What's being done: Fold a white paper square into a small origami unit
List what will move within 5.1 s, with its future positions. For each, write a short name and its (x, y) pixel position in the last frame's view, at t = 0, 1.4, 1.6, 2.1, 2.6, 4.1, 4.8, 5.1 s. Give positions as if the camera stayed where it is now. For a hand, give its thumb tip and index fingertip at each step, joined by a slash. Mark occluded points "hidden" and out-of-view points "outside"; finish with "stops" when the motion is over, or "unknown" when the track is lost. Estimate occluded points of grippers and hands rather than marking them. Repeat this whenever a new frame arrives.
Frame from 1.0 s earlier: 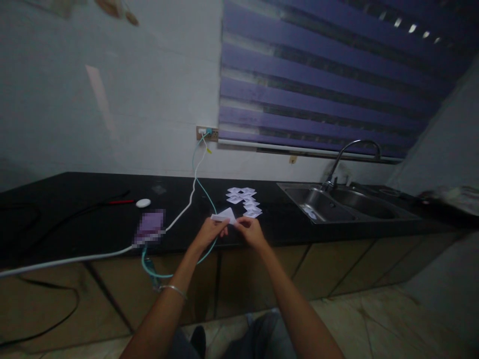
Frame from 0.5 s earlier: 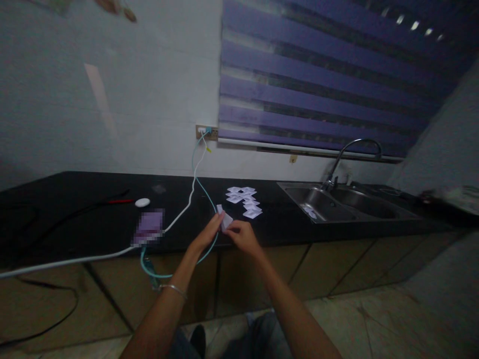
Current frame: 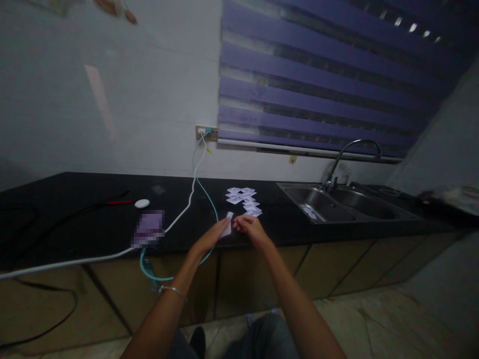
white folded origami paper: (227, 225) (233, 230) (234, 230) (234, 233) (237, 235) (229, 227) (233, 226) (228, 221)
left hand: (230, 219)/(236, 226) (236, 225)/(239, 227) (237, 227)/(241, 226) (233, 228)/(232, 236) (235, 236)/(236, 237) (233, 223)/(234, 228) (234, 224)/(232, 236) (227, 217)/(225, 233)

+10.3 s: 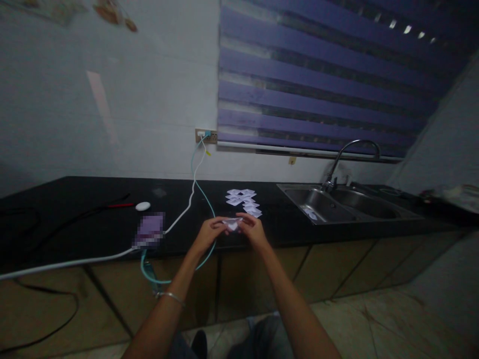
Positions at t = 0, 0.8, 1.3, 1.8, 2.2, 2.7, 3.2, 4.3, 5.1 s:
left hand: (229, 225)/(231, 221) (227, 225)/(230, 222) (227, 220)/(230, 224) (230, 224)/(230, 231) (232, 226)/(231, 232) (230, 223)/(230, 233) (234, 224)/(231, 233) (233, 228)/(232, 235) (229, 227)/(231, 224)
right hand: (238, 223)/(237, 216) (239, 225)/(237, 221) (239, 225)/(236, 221) (238, 226)/(235, 218) (233, 226)/(232, 226) (233, 226)/(233, 226) (237, 222)/(235, 222) (233, 233)/(233, 231) (231, 228)/(229, 223)

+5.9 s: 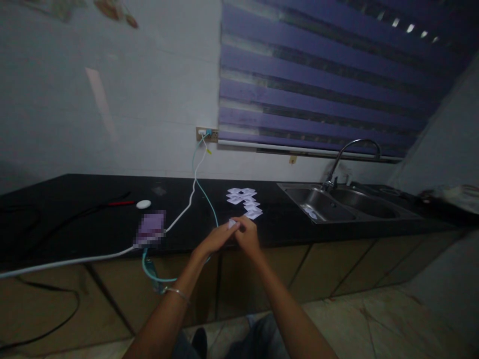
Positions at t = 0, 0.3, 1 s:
left hand: (237, 225)/(241, 227) (229, 217)/(236, 235) (232, 223)/(230, 234)

